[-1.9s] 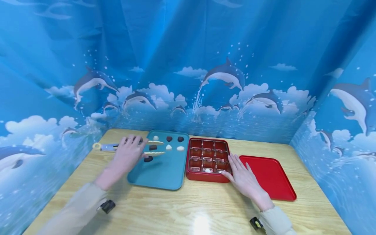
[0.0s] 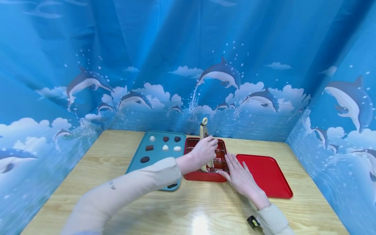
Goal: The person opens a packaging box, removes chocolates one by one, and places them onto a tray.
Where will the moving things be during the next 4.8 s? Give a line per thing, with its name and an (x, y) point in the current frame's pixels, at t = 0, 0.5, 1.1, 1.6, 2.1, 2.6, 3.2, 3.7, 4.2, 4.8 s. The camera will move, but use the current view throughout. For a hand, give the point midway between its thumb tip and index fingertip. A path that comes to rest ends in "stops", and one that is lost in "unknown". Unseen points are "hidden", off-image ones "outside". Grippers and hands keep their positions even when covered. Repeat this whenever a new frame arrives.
cream-tipped metal tongs: (204, 145) (205, 146) (192, 148) (179, 148) (155, 144) (135, 148) (130, 154) (129, 152) (146, 149) (182, 141)
white chocolate: hidden hidden (208, 167) (206, 162) (187, 151) (168, 152) (160, 159) stops
left hand: (210, 155) (211, 159) (200, 153) (192, 154) (170, 147) (151, 150) (145, 156) (147, 153) (163, 150) (197, 146)

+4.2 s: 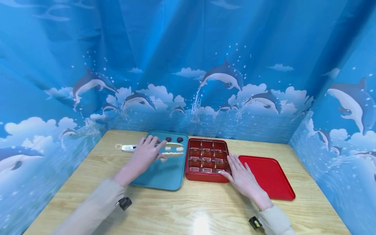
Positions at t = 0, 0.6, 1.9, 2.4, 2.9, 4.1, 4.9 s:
cream-tipped metal tongs: (149, 149) (185, 141) (215, 149) (218, 148) (213, 150) (219, 151) (194, 148)
white chocolate: (222, 172) (222, 172) hidden hidden hidden hidden (222, 159)
left hand: (166, 150) (199, 146) (225, 157) (227, 156) (223, 157) (226, 160) (209, 152)

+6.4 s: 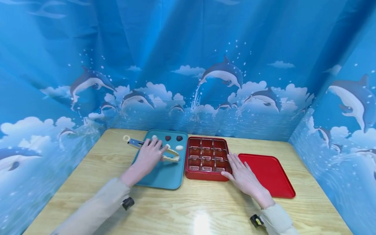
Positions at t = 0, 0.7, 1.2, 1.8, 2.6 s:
cream-tipped metal tongs: (152, 149) (150, 153) (150, 157) (143, 162) (116, 153)
left hand: (165, 154) (165, 154) (165, 154) (154, 153) (120, 153)

